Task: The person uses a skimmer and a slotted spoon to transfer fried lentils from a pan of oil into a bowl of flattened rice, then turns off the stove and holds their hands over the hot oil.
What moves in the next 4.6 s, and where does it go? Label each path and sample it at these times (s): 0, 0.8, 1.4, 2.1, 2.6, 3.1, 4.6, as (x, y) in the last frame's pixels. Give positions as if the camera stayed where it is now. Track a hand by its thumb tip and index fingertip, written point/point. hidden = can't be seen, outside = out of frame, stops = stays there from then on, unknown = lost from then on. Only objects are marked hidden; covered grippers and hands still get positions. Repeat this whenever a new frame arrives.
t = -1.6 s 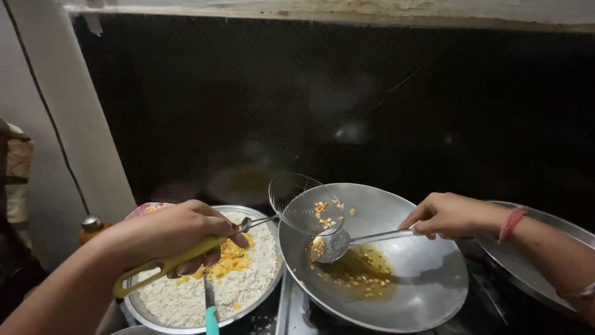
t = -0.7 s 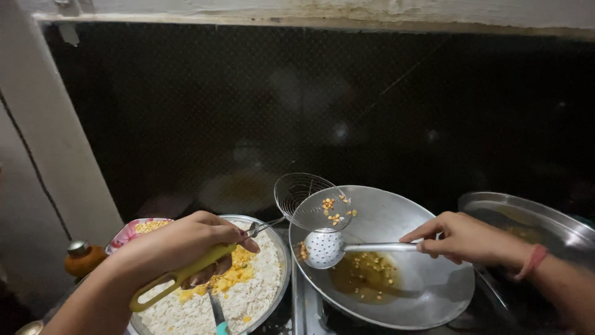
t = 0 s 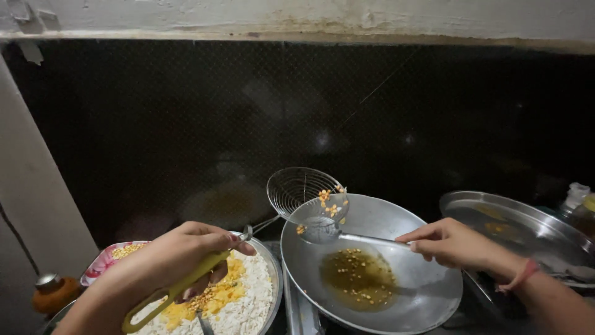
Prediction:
wire skimmer with yellow handle: (248, 233) (210, 231) (116, 294) (155, 303) (175, 309) (162, 323) (162, 323)
steel slotted spoon: (363, 238) (387, 200) (248, 221) (238, 259) (245, 276) (235, 285) (247, 280)
left hand: (234, 236)/(245, 255) (195, 238)/(213, 251) (113, 317)/(110, 313) (152, 329)/(148, 317) outside/(165, 329) outside/(231, 322) outside
right hand: (411, 247)/(402, 244) (434, 216)/(428, 213) (264, 231)/(253, 222) (257, 280)/(248, 271) (264, 305)/(254, 292) (244, 324)/(243, 308) outside

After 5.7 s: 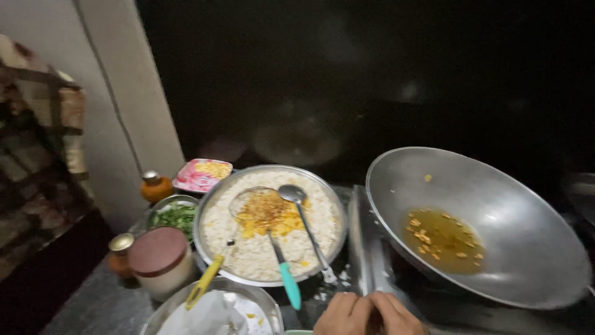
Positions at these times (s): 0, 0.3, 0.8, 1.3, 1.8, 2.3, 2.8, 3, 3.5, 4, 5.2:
wire skimmer with yellow handle: (232, 241) (232, 241) (241, 234) (238, 206) (289, 191) (334, 182) (357, 199) (360, 206) (361, 206) (352, 188) (352, 183)
steel slotted spoon: (309, 231) (309, 231) (305, 218) (299, 181) (484, 172) (508, 227) (514, 219) (534, 224) (493, 230) (466, 227) (518, 252)
left hand: (367, 315)/(367, 305) (304, 284)/(301, 267) (235, 256)/(233, 246) (242, 228)/(230, 210) (277, 203)/(287, 190) (322, 195)/(327, 179) (343, 208)/(352, 210) (339, 209)/(343, 224) (340, 209)/(346, 222) (336, 193)/(342, 192) (343, 187)/(342, 177)
right hand: (378, 315)/(372, 297) (312, 279)/(310, 263) (317, 245)/(316, 226) (309, 211)/(314, 195) (534, 223)/(522, 202) (582, 259)/(550, 242) (565, 231)/(544, 221) outside/(572, 221) (556, 243)/(529, 239) (524, 241)/(503, 236) outside/(579, 248)

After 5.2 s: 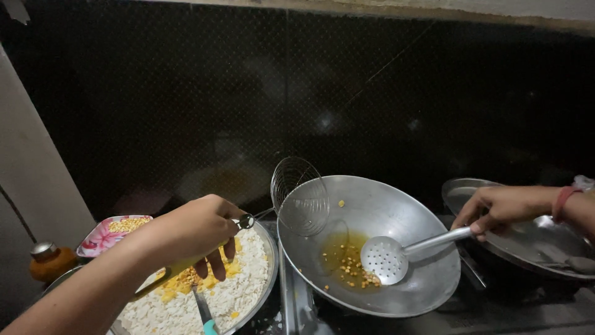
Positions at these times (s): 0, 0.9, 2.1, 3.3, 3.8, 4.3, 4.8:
wire skimmer with yellow handle: (247, 221) (242, 217) (240, 216) (141, 202) (217, 204) (234, 206) (230, 207)
steel slotted spoon: (420, 246) (367, 253) (364, 254) (291, 156) (401, 212) (397, 238) (378, 248)
left hand: (234, 228)/(240, 215) (228, 226)/(242, 215) (225, 224)/(232, 210) (120, 218)/(143, 207) (201, 216)/(211, 204) (222, 215)/(226, 202) (217, 217)/(222, 207)
right hand: (473, 230)/(461, 231) (421, 245)/(405, 245) (419, 247)/(407, 249) (322, 167)/(316, 154) (443, 212)/(439, 207) (437, 238)/(432, 232) (421, 245)/(415, 242)

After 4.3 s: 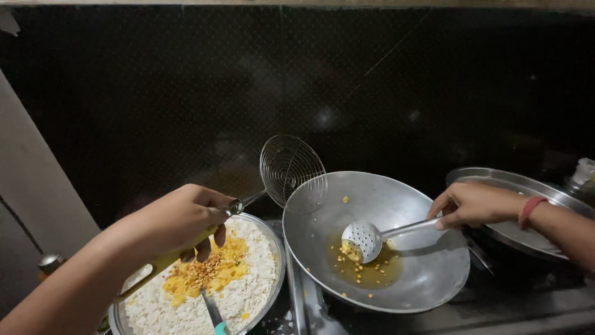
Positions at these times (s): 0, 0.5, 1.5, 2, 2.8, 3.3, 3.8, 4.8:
wire skimmer with yellow handle: (236, 207) (233, 208) (233, 208) (233, 209) (234, 212) (220, 217) (225, 215) (232, 219)
steel slotted spoon: (400, 230) (382, 240) (376, 250) (379, 231) (418, 233) (363, 225) (363, 221) (434, 244)
left hand: (225, 216)/(228, 203) (220, 218)/(225, 208) (224, 218)/(225, 207) (222, 218)/(226, 207) (224, 220)/(225, 208) (209, 224)/(217, 220) (213, 223)/(221, 216) (220, 226)/(223, 216)
right hand: (440, 227)/(435, 222) (425, 235)/(419, 233) (429, 244)/(421, 243) (431, 229)/(419, 228) (462, 228)/(455, 226) (410, 222)/(400, 220) (413, 222)/(400, 219) (481, 231)/(471, 231)

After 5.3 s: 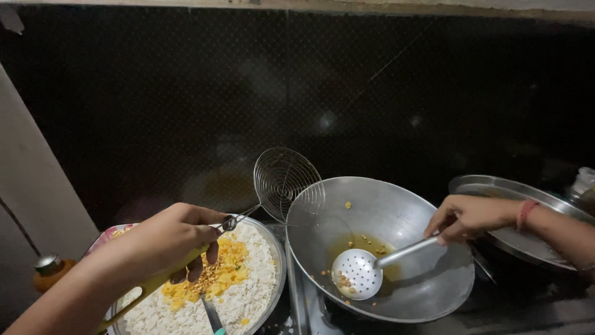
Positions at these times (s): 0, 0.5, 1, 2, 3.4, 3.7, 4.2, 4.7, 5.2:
wire skimmer with yellow handle: (231, 223) (222, 223) (225, 224) (223, 224) (181, 242) (241, 239) (280, 249) (296, 263) (297, 270)
steel slotted spoon: (395, 256) (373, 239) (390, 241) (377, 253) (367, 181) (419, 210) (435, 231) (434, 237) (436, 238)
left hand: (219, 231)/(225, 223) (210, 232)/(221, 227) (210, 233)/(221, 227) (208, 234)/(213, 224) (169, 256)/(183, 249) (230, 252)/(241, 234) (276, 271)/(272, 238) (296, 296)/(284, 253) (309, 293)/(291, 261)
right hand: (442, 242)/(430, 243) (422, 234)/(414, 230) (433, 237)/(422, 231) (429, 243)/(419, 242) (409, 190)/(409, 187) (462, 221)/(463, 213) (471, 246)/(467, 234) (470, 258)/(455, 235) (508, 248)/(501, 230)

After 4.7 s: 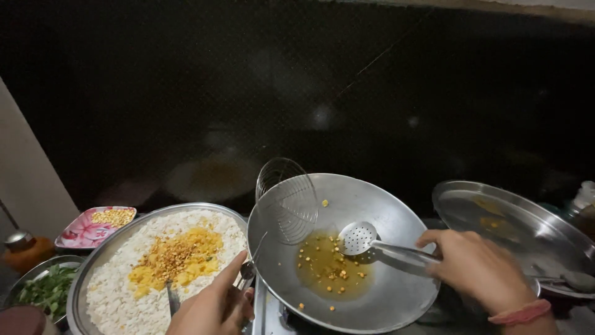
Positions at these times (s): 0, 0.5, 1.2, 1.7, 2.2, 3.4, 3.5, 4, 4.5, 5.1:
wire skimmer with yellow handle: (249, 267) (251, 275) (254, 286) (265, 279) (300, 264) (310, 272) (312, 273) (316, 277) (320, 276) (322, 277)
steel slotted spoon: (398, 250) (403, 250) (420, 237) (434, 237) (421, 246) (437, 262) (434, 262) (449, 251) (437, 259) (441, 253)
left hand: (244, 302)/(240, 256) (258, 299)/(246, 265) (244, 315)/(248, 276) (257, 296)/(269, 278) (292, 279)/(285, 295) (308, 283)/(312, 273) (305, 285)/(311, 275) (313, 288)/(319, 285) (308, 290)/(319, 292) (311, 290)/(320, 295)
right hand: (431, 276)/(421, 250) (473, 268)/(470, 247) (473, 231)/(465, 230) (489, 228)/(482, 232) (474, 238)/(468, 245) (503, 262)/(496, 249) (496, 255)/(491, 247) (504, 245)/(500, 245) (491, 251)/(486, 250) (479, 255)/(478, 254)

